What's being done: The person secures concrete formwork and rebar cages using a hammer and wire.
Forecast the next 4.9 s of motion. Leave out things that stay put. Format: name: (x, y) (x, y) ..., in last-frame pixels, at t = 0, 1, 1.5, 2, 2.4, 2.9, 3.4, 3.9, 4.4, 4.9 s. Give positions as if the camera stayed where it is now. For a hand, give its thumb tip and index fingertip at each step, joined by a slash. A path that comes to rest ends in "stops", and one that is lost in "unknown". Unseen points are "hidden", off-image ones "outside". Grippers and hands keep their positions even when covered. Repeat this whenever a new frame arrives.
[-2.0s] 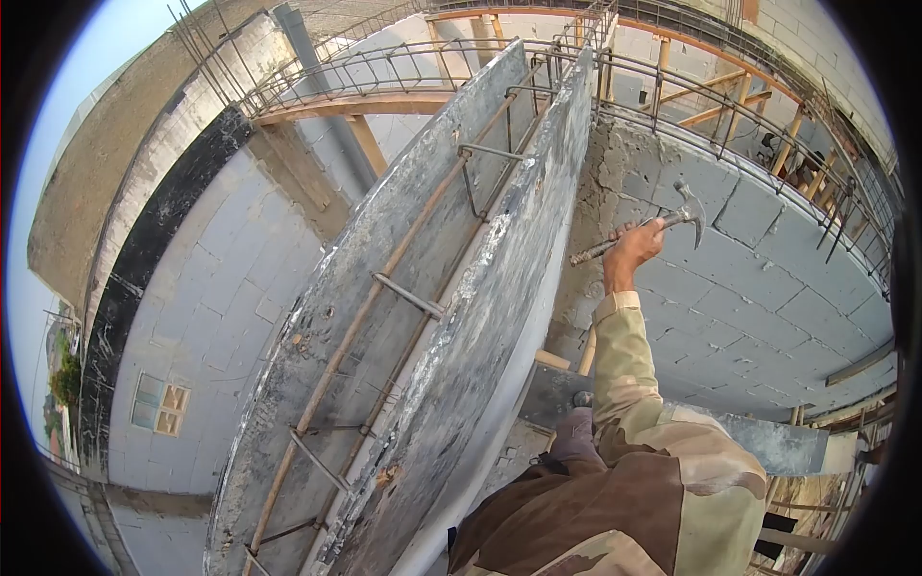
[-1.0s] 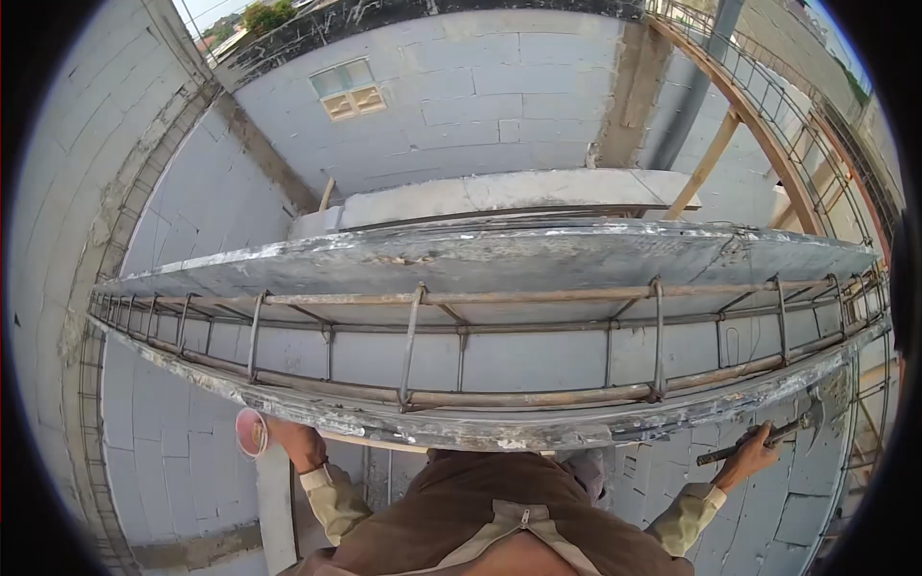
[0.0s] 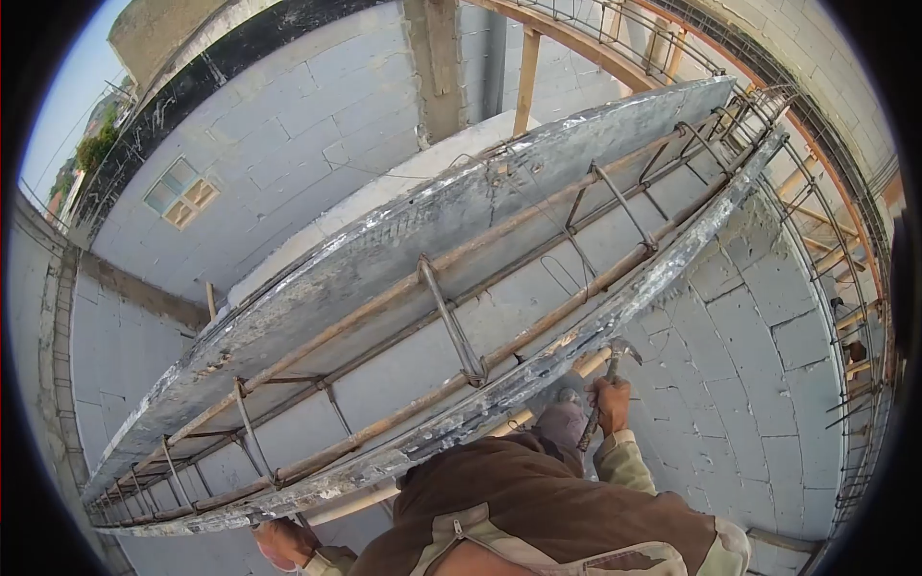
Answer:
claw hammer: (609, 377) hidden hidden hidden (621, 395) (600, 392) (552, 415) (544, 416) (563, 433) (589, 441)

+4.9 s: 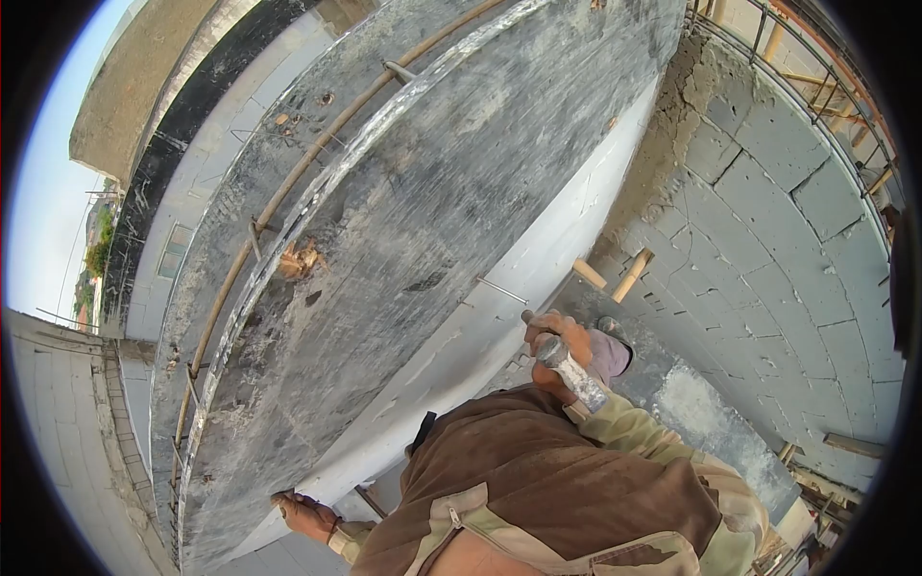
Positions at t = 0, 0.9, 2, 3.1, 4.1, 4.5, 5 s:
claw hammer: (568, 370) (585, 351) (552, 319) (556, 318) (540, 315) (537, 312) (522, 303)
long steel nail: (503, 291) (503, 291) (476, 302) (486, 300) (482, 296) (478, 297) (482, 304)
right hand: (523, 344)/(535, 318) (535, 331)/(544, 310) (501, 311)/(506, 294) (503, 305)/(505, 292) (486, 308)/(484, 295) (479, 309)/(480, 293) (478, 310)/(470, 293)

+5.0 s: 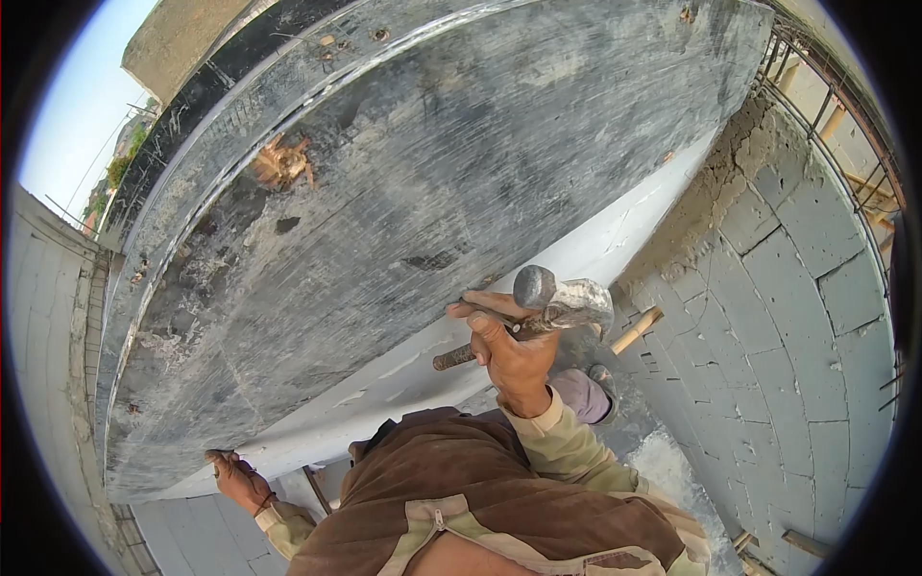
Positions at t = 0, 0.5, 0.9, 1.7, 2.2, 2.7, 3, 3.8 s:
claw hammer: (533, 320) (532, 303) (532, 323) (559, 322) (547, 303) (562, 303) (585, 392) (586, 396)
long steel nail: (487, 311) (479, 343) (483, 344) (504, 321) (502, 313) stops
right hand: (483, 315)/(478, 295) (479, 345)/(471, 296) (466, 377)/(470, 301) (521, 312)/(502, 303) (545, 305)/(499, 292) (596, 309)/(528, 287) (562, 416)/(551, 380) (573, 417)/(560, 385)

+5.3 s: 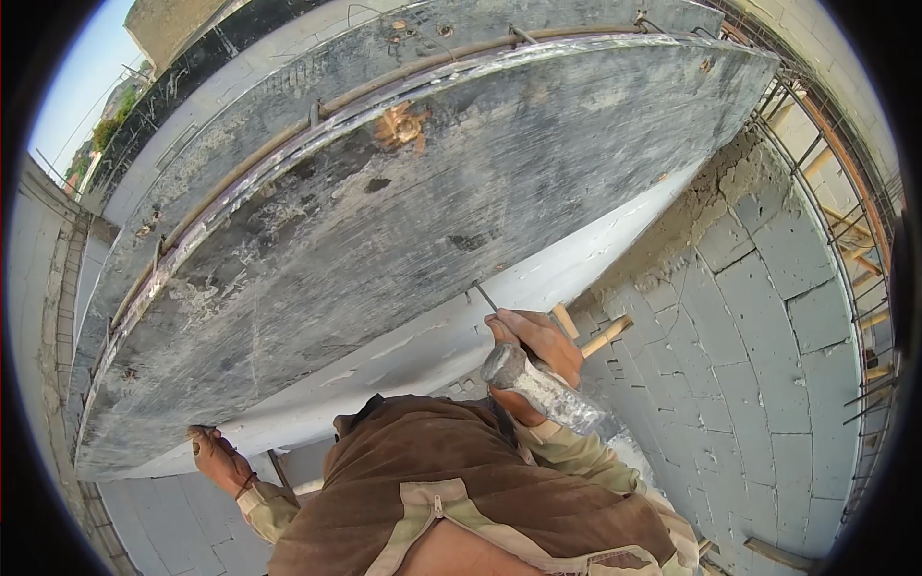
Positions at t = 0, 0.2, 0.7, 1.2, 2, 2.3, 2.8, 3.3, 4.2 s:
claw hammer: (542, 386) (535, 377) (571, 400) (550, 365) (552, 381) (531, 350) (557, 398) (530, 344) (550, 374)
right hand: (497, 323)/(505, 313) (495, 319)/(505, 304) (542, 408)/(543, 370) (524, 377)/(526, 363) (528, 383)/(516, 368) (505, 361)/(495, 346) (515, 377)/(511, 361) (498, 354)/(506, 346) (517, 375)/(516, 360)

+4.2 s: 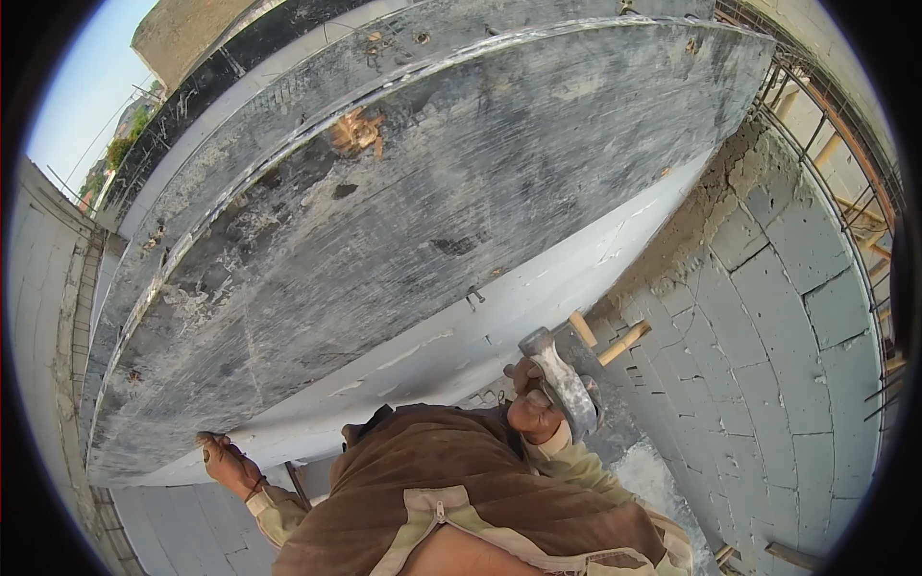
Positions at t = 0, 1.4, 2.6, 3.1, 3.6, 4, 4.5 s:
claw hammer: (555, 382) (634, 327) (636, 13) stops
thin tie wire: hidden hidden hidden outside (271, 21) hidden hidden
left hand: (199, 433)/(216, 439) (205, 434)/(219, 443) (215, 436)/(218, 438) (220, 436)/(222, 438) (244, 434)/(245, 439) (251, 415)/(253, 419) (218, 435)/(222, 436)
right hand: (519, 382)/(519, 368) (624, 344)/(618, 335) outside (321, 4)/outside outside unknown

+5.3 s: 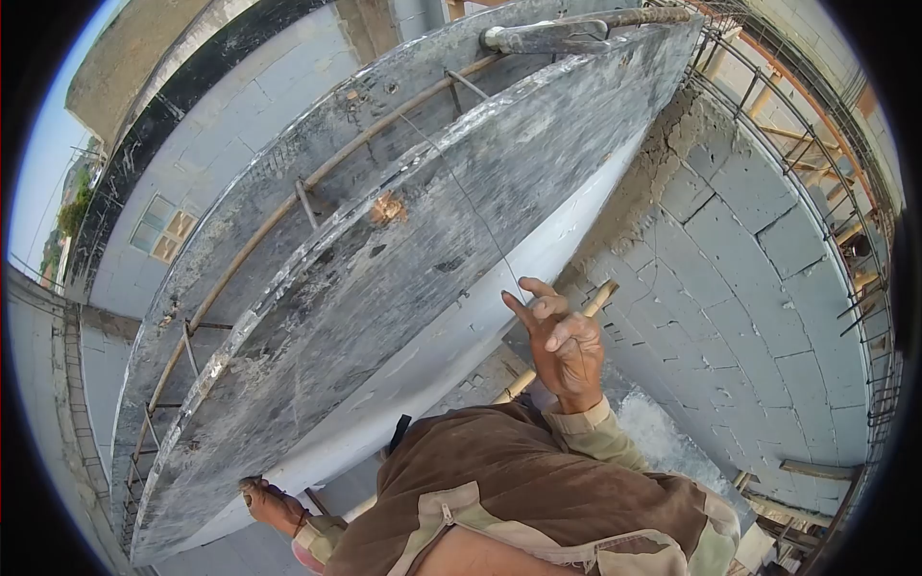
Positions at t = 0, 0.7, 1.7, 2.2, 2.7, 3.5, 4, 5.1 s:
claw hammer: (576, 30) (576, 30) (576, 30) (576, 30) (576, 30) (576, 32) outside (516, 312)
thin tie wire: (468, 202) (504, 194) (543, 112) (519, 121) (525, 136) (454, 221) stops
right hand: (581, 333)/(564, 335) (513, 303)/(510, 297) (447, 307)/(450, 315) (446, 307)/(451, 311) (465, 291)/(471, 297) (617, 16)/(571, 2) (691, 20)/outside (497, 340)/(495, 342)

